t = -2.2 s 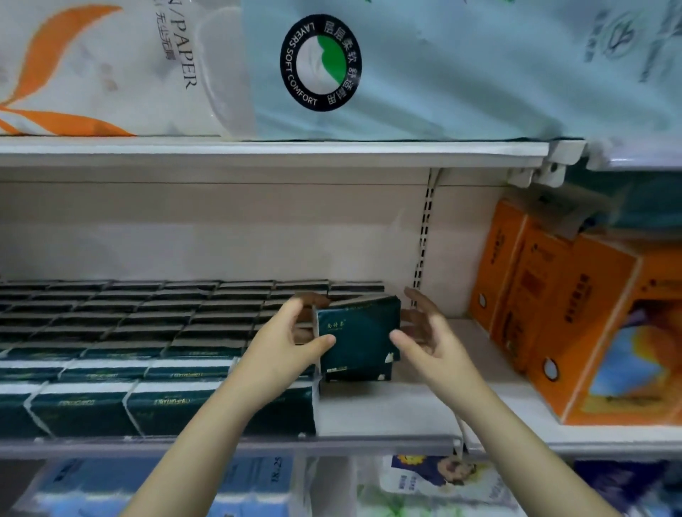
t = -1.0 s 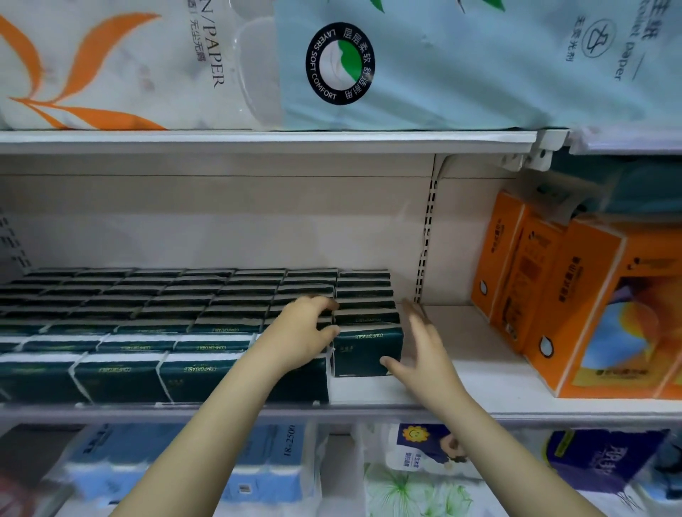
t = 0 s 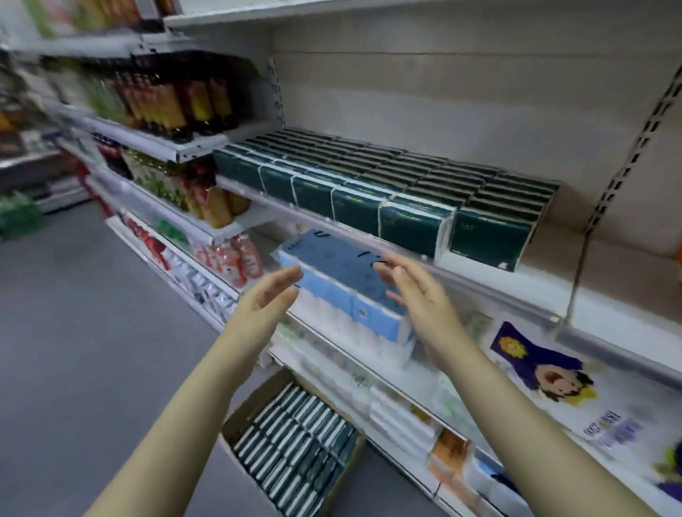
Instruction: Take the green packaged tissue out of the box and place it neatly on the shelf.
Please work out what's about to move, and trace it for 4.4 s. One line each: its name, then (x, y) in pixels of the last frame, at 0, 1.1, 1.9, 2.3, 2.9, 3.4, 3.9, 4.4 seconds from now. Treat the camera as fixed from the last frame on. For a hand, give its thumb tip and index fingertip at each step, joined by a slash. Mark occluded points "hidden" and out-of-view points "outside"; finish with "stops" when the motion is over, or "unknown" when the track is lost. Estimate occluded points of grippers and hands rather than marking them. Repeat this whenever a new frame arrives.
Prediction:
green tissue pack: hidden (251, 371) (299, 405) (283, 396) (272, 434) (272, 447) (268, 432) (202, 350)
green tissue pack: hidden (303, 410) (303, 410) (303, 410) (303, 410) (306, 410) (288, 400) (236, 310)
left hand: (295, 287)/(303, 266) (211, 379)/(217, 375) (273, 429)/(269, 430) (266, 423)/(267, 429) (262, 425)/(264, 432) (261, 436)/(262, 444) (256, 426)/(253, 434) (183, 353)/(185, 360)
right hand: (393, 270)/(379, 255) (261, 359)/(261, 363) (292, 402)/(297, 406) (287, 395)/(287, 393) (291, 407)/(291, 406) (298, 414)/(301, 411) (287, 402)/(290, 400) (240, 314)/(255, 296)

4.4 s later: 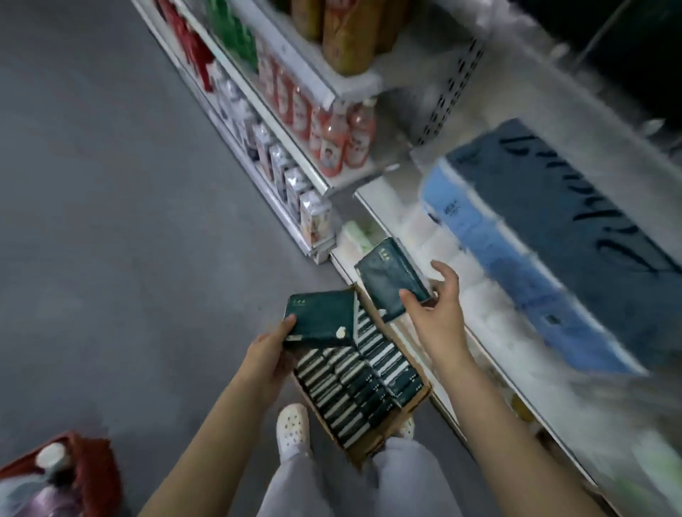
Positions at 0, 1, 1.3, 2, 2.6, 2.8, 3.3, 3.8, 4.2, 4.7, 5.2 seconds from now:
green tissue pack: (322, 319) hidden hidden hidden hidden hidden outside outside outside outside outside
green tissue pack: (393, 278) hidden hidden outside outside stops

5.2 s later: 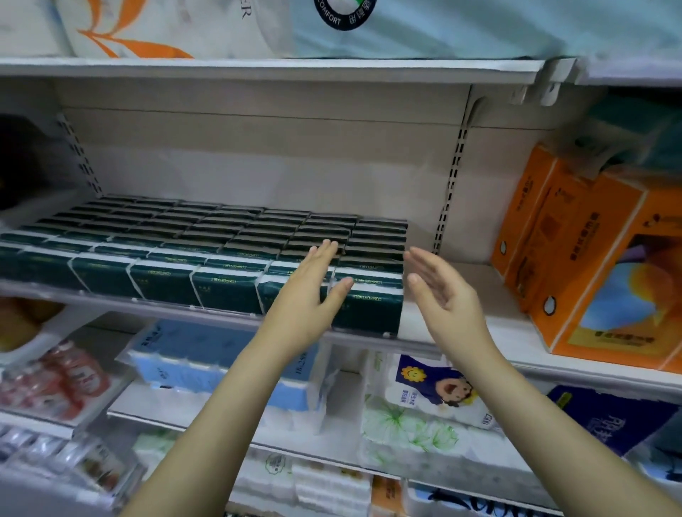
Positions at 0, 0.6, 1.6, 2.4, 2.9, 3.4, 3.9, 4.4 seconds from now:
left hand: (350, 277)/(336, 236) (258, 386)/(235, 342) outside outside outside outside outside outside
right hand: (408, 278)/(407, 248) (351, 338)/(332, 312) (83, 502)/(82, 495) outside outside outside outside outside

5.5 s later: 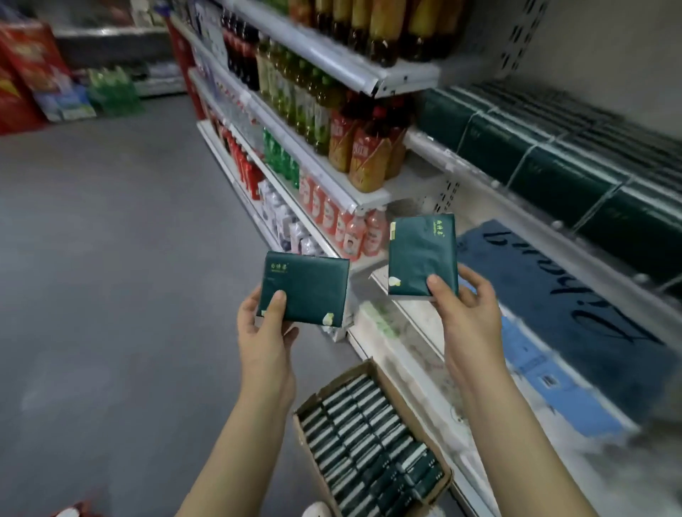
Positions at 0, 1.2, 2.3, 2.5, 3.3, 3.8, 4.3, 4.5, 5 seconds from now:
green tissue pack: (304, 289) outside outside outside outside outside outside outside outside
green tissue pack: (423, 256) hidden outside outside outside outside stops

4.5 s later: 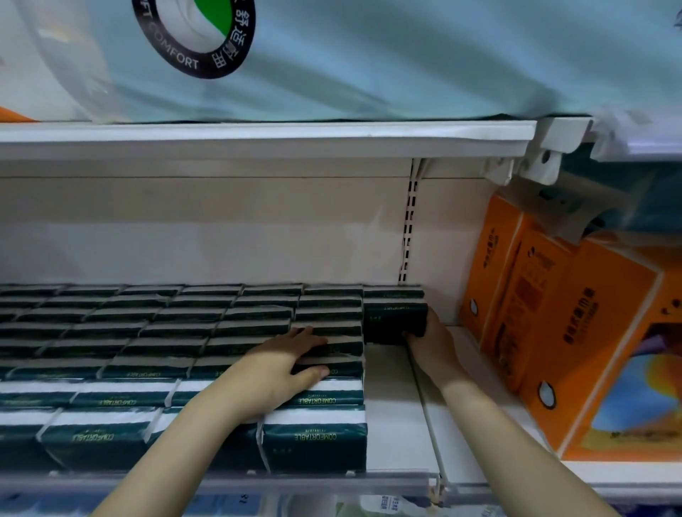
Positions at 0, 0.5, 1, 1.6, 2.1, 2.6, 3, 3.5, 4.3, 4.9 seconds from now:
left hand: (330, 365)/(334, 330) (314, 345)/(317, 307) (252, 362)/(242, 316) outside unknown
right hand: (403, 330)/(409, 305) (396, 304)/(411, 274) (380, 344)/(367, 301) outside/(305, 511) outside outside outside outside outside outside

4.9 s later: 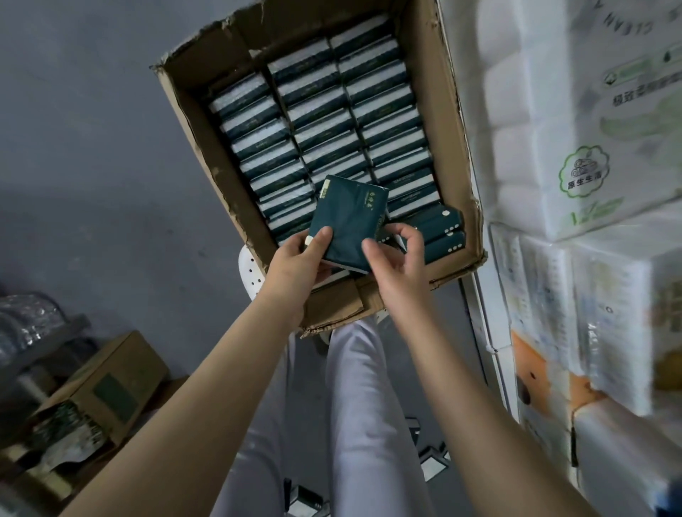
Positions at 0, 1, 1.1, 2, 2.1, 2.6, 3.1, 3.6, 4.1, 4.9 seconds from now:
green tissue pack: (347, 223) (317, 225) (318, 215) hidden hidden hidden hidden hidden hidden hidden
green tissue pack: (432, 224) (414, 213) (416, 196) hidden hidden hidden hidden hidden hidden hidden
left hand: (326, 227)/(325, 234) (310, 242)/(298, 240) (309, 235)/(296, 231) unknown
right hand: (367, 243)/(382, 229) (419, 210)/(414, 208) (424, 201)/(421, 194) unknown

